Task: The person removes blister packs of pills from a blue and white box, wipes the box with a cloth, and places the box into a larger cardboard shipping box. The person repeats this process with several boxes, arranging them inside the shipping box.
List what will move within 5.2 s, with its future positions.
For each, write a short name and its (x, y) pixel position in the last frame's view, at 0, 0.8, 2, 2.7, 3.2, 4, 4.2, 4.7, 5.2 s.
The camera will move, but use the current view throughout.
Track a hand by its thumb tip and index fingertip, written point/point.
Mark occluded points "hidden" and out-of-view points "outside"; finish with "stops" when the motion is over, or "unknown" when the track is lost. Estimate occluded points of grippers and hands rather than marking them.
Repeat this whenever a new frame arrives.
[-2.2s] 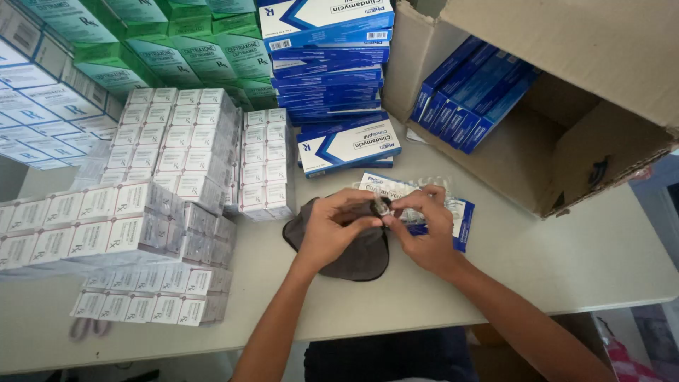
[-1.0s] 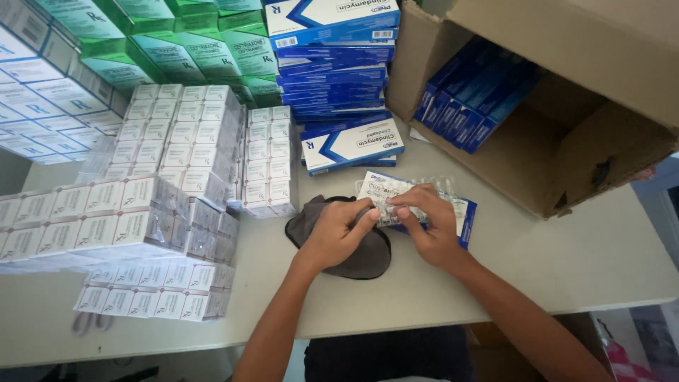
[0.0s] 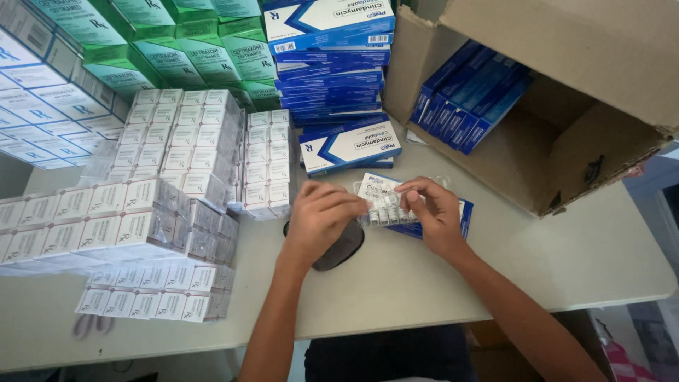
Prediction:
gray and yellow cloth: (337, 242) (327, 244) (318, 231) (318, 231) (318, 231) (318, 231) (318, 231) (318, 231) (327, 233)
clear plastic tray of ampoules: (398, 204) (380, 207) (390, 207) (403, 209) (403, 201) (405, 205) (403, 203) (405, 204) (412, 202)
left hand: (357, 211)/(362, 209) (360, 222)/(360, 218) (361, 232)/(357, 224) (368, 234)/(363, 201) (365, 227)/(364, 203) (367, 230)/(373, 198) (365, 226)/(373, 197) (366, 226)/(374, 198) (339, 259)/(327, 232)
right hand: (408, 195)/(397, 193) (365, 188)/(363, 176) (410, 191)/(410, 184) (456, 212)/(461, 196) (456, 213)/(462, 187) (430, 196)/(432, 186) (428, 198)/(426, 188) (442, 208)/(421, 183) (448, 193)/(423, 189)

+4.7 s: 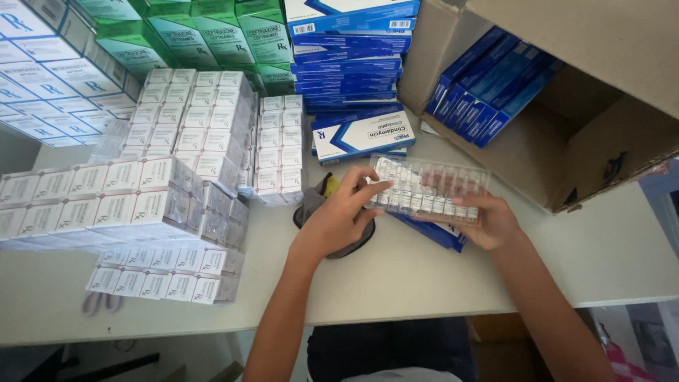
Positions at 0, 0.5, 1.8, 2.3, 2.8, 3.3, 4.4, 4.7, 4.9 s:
gray and yellow cloth: (332, 216) (341, 220) (348, 228) (357, 208) (377, 218) (370, 198) (363, 194) (355, 194) (354, 191)
clear plastic tray of ampoules: (428, 191) (428, 190) (405, 217) (402, 215) (401, 216) (403, 213) (391, 206) stops
left hand: (381, 214)/(391, 185) (353, 246)/(342, 219) (342, 186)/(346, 204) (340, 185)/(354, 180) (346, 186)/(376, 185) (357, 187)/(361, 166) (339, 175)/(343, 167) stops
right hand: (458, 199)/(436, 173) (464, 184)/(437, 180) (431, 196)/(402, 197) (457, 176)/(410, 191) (458, 177)/(428, 195) (462, 174)/(410, 179) (465, 173)/(422, 182) (453, 175)/(409, 194) (454, 181)/(411, 190)

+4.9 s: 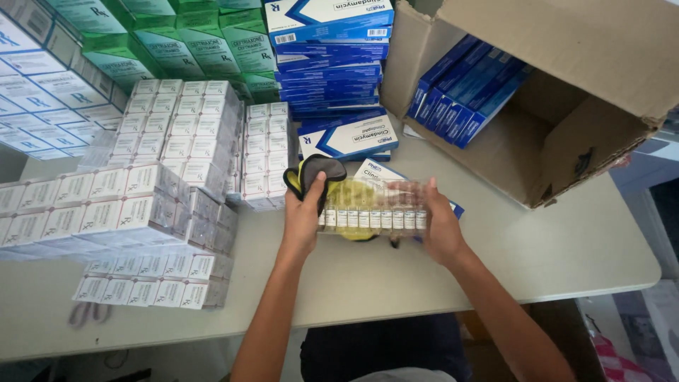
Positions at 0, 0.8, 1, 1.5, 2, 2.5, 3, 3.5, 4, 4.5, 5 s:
gray and yellow cloth: (337, 193) (295, 231) (315, 235) stops
clear plastic tray of ampoules: (373, 208) (464, 210) (495, 228) (528, 261) (529, 261) (506, 267) (496, 268) (496, 270) (493, 267) (489, 267) (490, 274)
blue and white Clindamycin box: (390, 185) (390, 185) (390, 185) (390, 185) (390, 185) (418, 206) (412, 208) (407, 209) (408, 210) (418, 211) (423, 209)
left hand: (321, 176)/(322, 169) (364, 230)/(362, 203) (428, 262)/(429, 222) (434, 248)/(451, 227) (433, 245)/(434, 232) (430, 243)/(430, 237) (429, 247)/(424, 244) (428, 252)/(424, 247) (425, 254)/(421, 247) stops
right hand: (432, 180)/(392, 190) (545, 208)/(500, 203) (582, 240)/(531, 231) (621, 280)/(564, 271) (617, 286)/(569, 276) (586, 271)/(538, 262) (573, 268)/(525, 262) (568, 264)/(523, 261) (563, 270)/(516, 262) (561, 270)/(517, 261) (568, 274)/(519, 269)

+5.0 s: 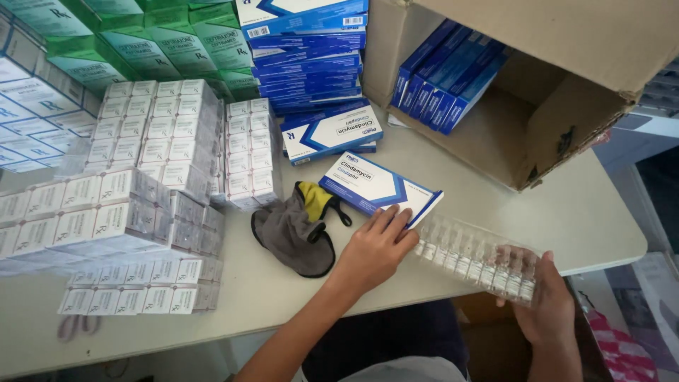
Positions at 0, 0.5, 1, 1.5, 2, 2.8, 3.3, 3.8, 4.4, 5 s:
clear plastic tray of ampoules: (477, 258) (472, 252) (458, 262) (449, 271) (452, 277) (448, 277) (446, 275) (440, 277) (429, 269) (413, 256)
blue and white Clindamycin box: (380, 190) (378, 190) (368, 192) (365, 194) (363, 194) (364, 194) (364, 193) (367, 196) (371, 200) (379, 203)
left hand: (407, 238)/(405, 234) (402, 239)/(401, 236) (376, 243)/(383, 239) (376, 245)/(375, 241) (367, 247)/(374, 241) (373, 246)/(377, 243) (377, 243)/(378, 240) (376, 248)/(379, 245) (374, 257)/(382, 252) (374, 260)/(383, 258)
right hand: (552, 252)/(505, 251) (546, 246)/(504, 244) (537, 264)/(491, 255) (531, 277)/(479, 264) (535, 283)/(483, 268) (525, 295)/(478, 274) (523, 301)/(475, 276) (505, 295)/(457, 272) (486, 270)/(443, 254) (413, 262)/(416, 246)

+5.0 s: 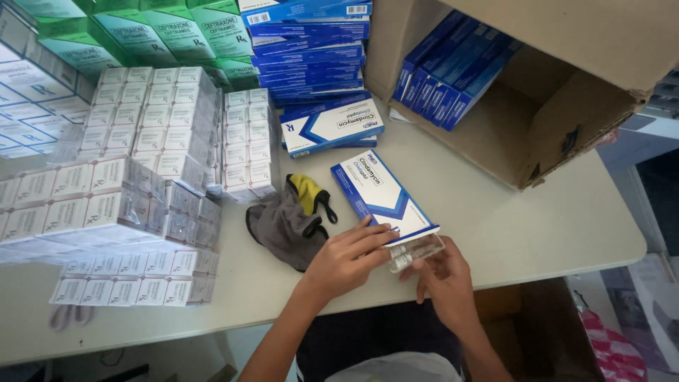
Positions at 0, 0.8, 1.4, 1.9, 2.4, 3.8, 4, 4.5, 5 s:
gray and yellow cloth: (289, 222) (289, 222) (289, 222) (289, 222) (289, 222) (289, 222) (289, 222) (279, 227) (315, 225)
clear plastic tray of ampoules: (416, 251) (400, 226) (383, 200) (382, 192) hidden hidden hidden hidden hidden
blue and white Clindamycin box: (383, 197) (371, 192) (374, 183) (381, 181) (388, 192) (370, 178) (362, 173) (386, 161) (397, 164)
left hand: (376, 255)/(386, 254) (352, 225)/(364, 223) (356, 205)/(366, 185) (355, 197)/(364, 169) (370, 217)/(367, 198) (345, 186)/(352, 176) (344, 170)/(345, 157) (322, 270)/(317, 236) (324, 234)/(313, 216)
right hand: (415, 258)/(419, 241) (391, 215)/(401, 185) (390, 193)/(402, 169) (407, 182)/(405, 167) (407, 188)/(409, 165) (391, 177)/(397, 169) (375, 172)/(382, 123) (404, 155)/(391, 130) (414, 155)/(400, 120)

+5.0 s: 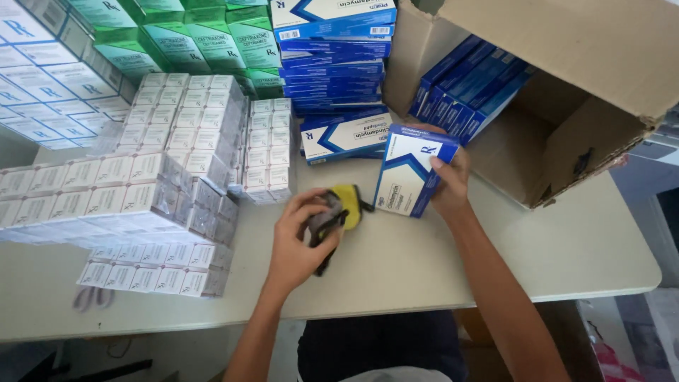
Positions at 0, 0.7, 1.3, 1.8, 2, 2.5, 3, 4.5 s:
gray and yellow cloth: (333, 221) (356, 190) (367, 165) (364, 184) (353, 216) (373, 164) (383, 155) (349, 214)
blue and white Clindamycin box: (415, 171) (389, 213) (388, 210) (397, 203) (403, 188) (386, 219) (386, 214) (417, 193)
left hand: (339, 233)/(331, 214) (417, 159)/(411, 133) (441, 162)/(424, 139) (431, 187)/(443, 140) (421, 244)/(441, 197) (433, 157)/(437, 136) (409, 116)/(419, 112) (396, 206)/(388, 174)
right hand: (432, 163)/(421, 129) (434, 155)/(387, 153) (437, 156)/(396, 152) (445, 155)/(399, 147) (451, 153)/(390, 152) (432, 165)/(390, 162) (418, 173)/(392, 180) (453, 156)/(434, 152)

